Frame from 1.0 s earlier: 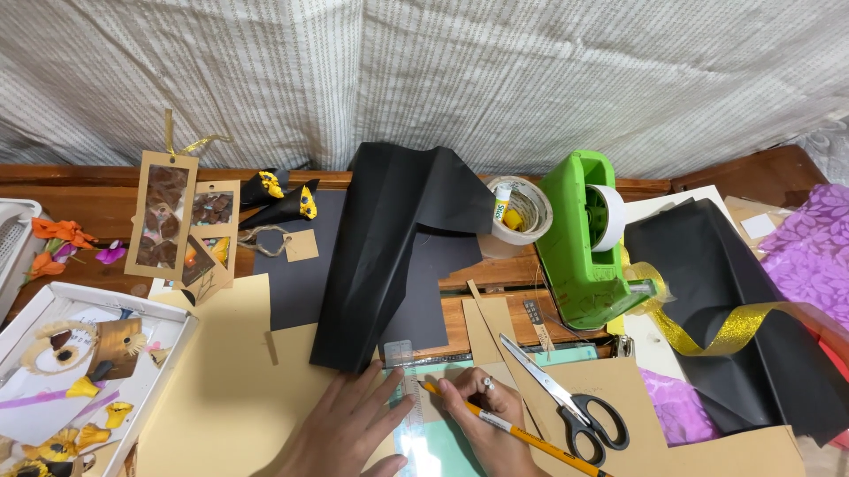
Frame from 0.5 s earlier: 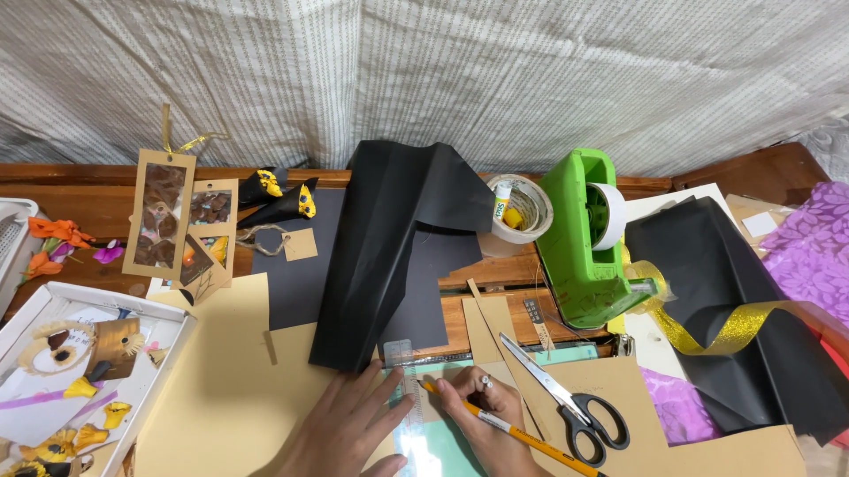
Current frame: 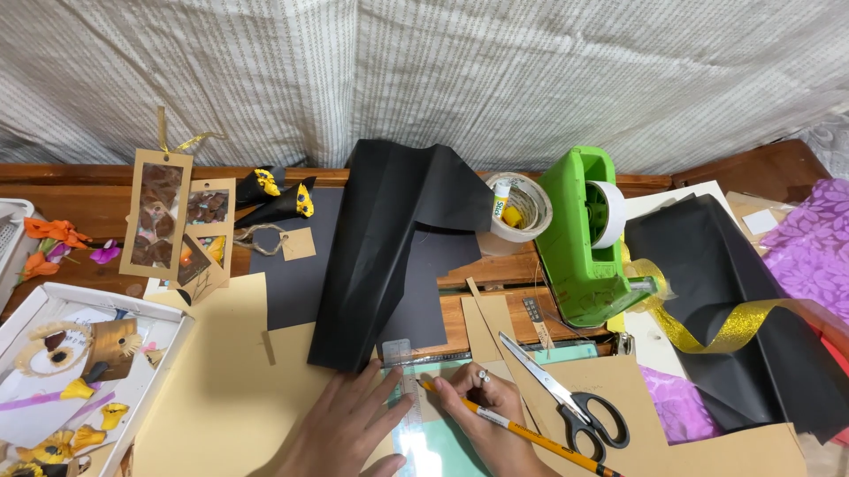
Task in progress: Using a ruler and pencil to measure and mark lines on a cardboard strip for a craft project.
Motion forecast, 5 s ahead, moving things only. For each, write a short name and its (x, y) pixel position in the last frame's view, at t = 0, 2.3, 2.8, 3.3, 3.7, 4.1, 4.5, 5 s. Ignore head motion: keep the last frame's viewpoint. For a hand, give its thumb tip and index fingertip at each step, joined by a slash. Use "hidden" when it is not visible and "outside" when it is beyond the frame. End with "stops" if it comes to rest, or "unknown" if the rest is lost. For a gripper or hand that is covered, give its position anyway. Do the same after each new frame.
yellow pencil: (516, 428) (483, 407) (549, 405) (519, 425) (485, 434) (479, 427) stops
clear plastic ruler: (407, 413) hidden hidden (381, 415) (404, 405) (415, 400) stops
cardboard strip: (463, 387) (460, 387) (483, 377) (448, 417) (445, 420) (443, 415) stops
right hand: (436, 385)/(458, 404) (450, 413)/(471, 386) (493, 361)/(516, 355) (492, 417)/(505, 405) (453, 445)/(463, 423) (449, 436)/(452, 414) stops

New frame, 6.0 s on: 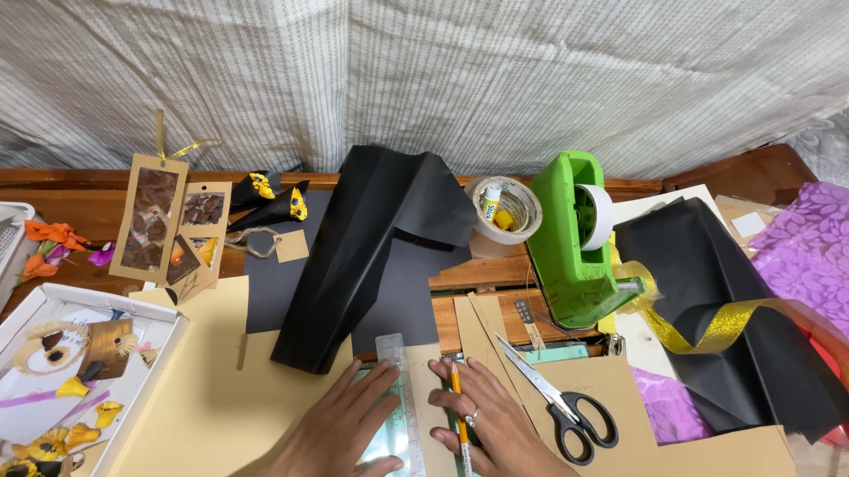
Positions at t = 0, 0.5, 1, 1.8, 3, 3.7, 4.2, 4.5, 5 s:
yellow pencil: (462, 424) (473, 423) (463, 422) (445, 415) (467, 437) (458, 433) stops
clear plastic ruler: (399, 408) (398, 414) (399, 416) (386, 426) (406, 419) (395, 420) stops
cardboard strip: (427, 412) (429, 415) (427, 415) (438, 420) (461, 377) (449, 372) stops
left hand: (403, 461)/(399, 407) (406, 474)/(405, 405) outside/(406, 408) (406, 468)/(389, 367) (416, 472)/(409, 383) (399, 468)/(387, 383) stops
right hand: (434, 432)/(432, 409) (440, 420)/(443, 390) (425, 423)/(442, 405) (417, 381)/(447, 369) (433, 453)/(447, 428) (422, 443)/(431, 412) (420, 446)/(433, 416) (421, 446)/(422, 399) (422, 447)/(441, 421)

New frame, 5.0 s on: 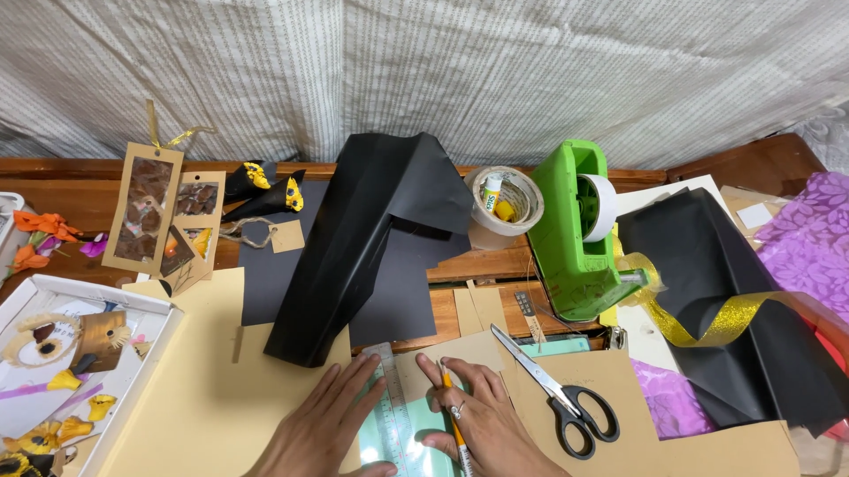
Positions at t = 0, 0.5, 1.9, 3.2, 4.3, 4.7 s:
yellow pencil: (458, 427) (457, 426) (457, 426) (456, 426) (502, 393) (502, 395)
left hand: (397, 466)/(385, 380) (399, 466)/(387, 380) (401, 469)/(393, 389) stops
right hand: (421, 441)/(440, 415) (420, 437)/(438, 415) (420, 439)/(442, 417) (421, 439)/(442, 417) (427, 358)/(441, 381) (422, 360)/(440, 383)

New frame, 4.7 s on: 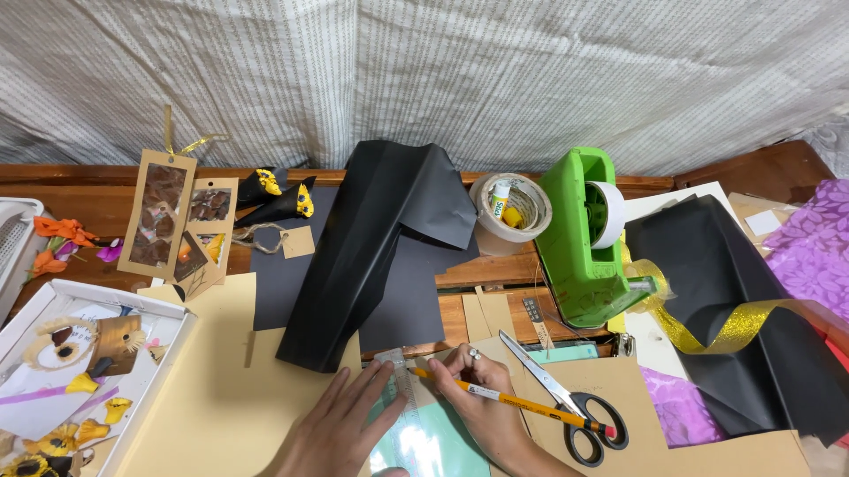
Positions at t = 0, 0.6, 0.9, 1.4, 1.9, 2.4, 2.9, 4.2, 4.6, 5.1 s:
yellow pencil: (512, 400) (516, 434) (518, 440) (507, 418) (474, 394) (462, 378) (496, 430) (483, 436) (477, 435) (472, 436)
clear plastic ruler: (406, 419) (407, 419) (407, 419) (406, 419) (388, 423) (381, 423) (381, 422) (382, 418) (415, 407) (416, 403)
cardboard strip: (456, 370) (456, 370) (456, 370) (456, 370) (449, 380) (457, 369) (436, 421) (441, 412) stops
left hand: (412, 475)/(405, 397) (412, 473)/(409, 395) (412, 474)/(407, 396) (414, 474)/(408, 395) (390, 448)/(376, 410) outside/(392, 418) outside/(400, 437) outside/(400, 465) (433, 472)/(429, 451) outside/(417, 418)
right hand: (432, 365)/(451, 387) (429, 397)/(458, 415) (432, 401)/(455, 418) (424, 379)/(446, 399) (434, 369)/(431, 360) (448, 356)/(456, 350) (468, 436)/(486, 435) (456, 448)/(454, 428) (452, 446)/(459, 430) (447, 446)/(438, 419)

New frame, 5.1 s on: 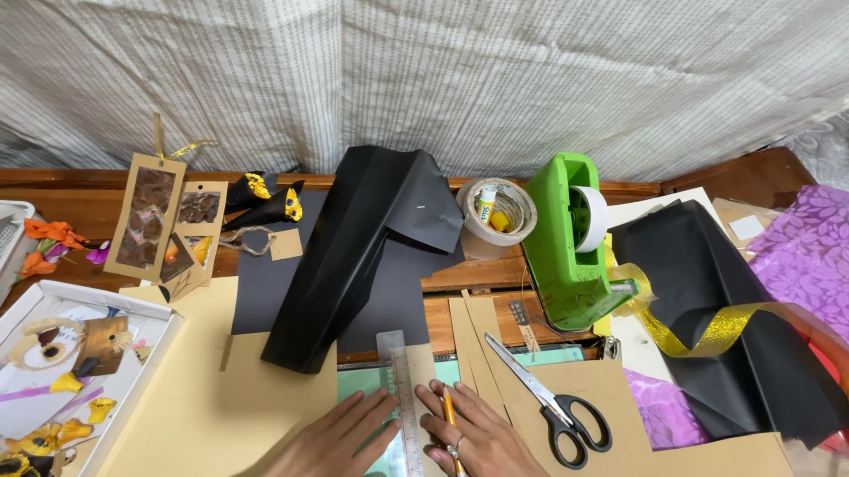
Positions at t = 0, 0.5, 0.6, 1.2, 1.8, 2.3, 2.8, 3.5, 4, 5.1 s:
clear plastic ruler: (399, 405) (395, 412) (395, 413) (388, 421) stops
left hand: outside/(400, 421) (405, 474)/(393, 371) (402, 476)/(395, 373) (400, 472)/(393, 370) (398, 475)/(392, 370) outside/(394, 371) outside/(394, 371) stops
right hand: (428, 448)/(420, 422) (425, 445)/(413, 411) stops

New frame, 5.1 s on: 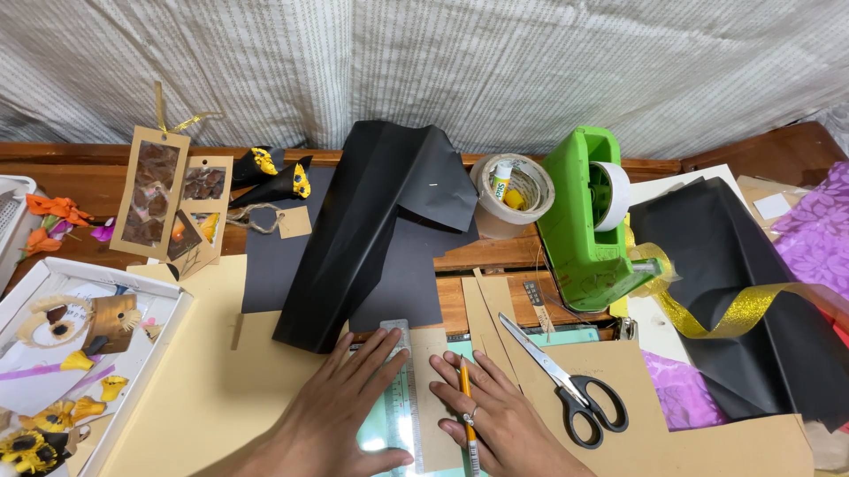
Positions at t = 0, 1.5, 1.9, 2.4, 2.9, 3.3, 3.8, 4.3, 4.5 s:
yellow pencil: (468, 419) (478, 417) (493, 410) (475, 415) (476, 415) (475, 416) (475, 416) (479, 416) (523, 418)
right hand: (442, 424)/(426, 386) (446, 424)/(430, 390) (455, 407)/(448, 374) (442, 417)/(431, 384) (443, 416)/(431, 385) (443, 415)/(432, 386) (443, 415)/(432, 386) (446, 417)/(433, 381) (507, 413)/(484, 367)

